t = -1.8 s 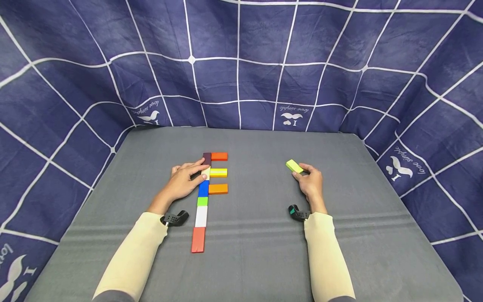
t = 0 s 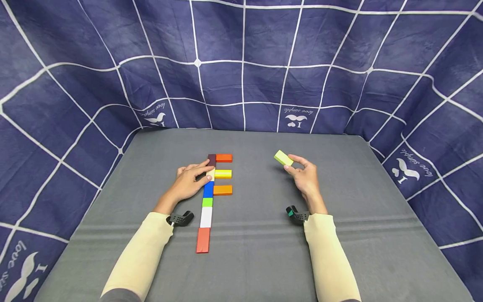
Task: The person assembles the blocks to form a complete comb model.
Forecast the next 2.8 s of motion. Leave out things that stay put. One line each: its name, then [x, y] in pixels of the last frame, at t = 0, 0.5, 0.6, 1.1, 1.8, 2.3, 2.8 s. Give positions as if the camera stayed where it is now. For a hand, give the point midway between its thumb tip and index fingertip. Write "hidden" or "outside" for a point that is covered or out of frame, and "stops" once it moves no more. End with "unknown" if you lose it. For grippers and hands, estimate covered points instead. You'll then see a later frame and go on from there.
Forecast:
light yellow-green block: [284, 159] [263, 160] [259, 161] [242, 176] [225, 195] [223, 201] [222, 202]
right hand: [285, 161] [264, 163] [260, 165] [242, 179] [225, 198] [222, 204] [221, 205]

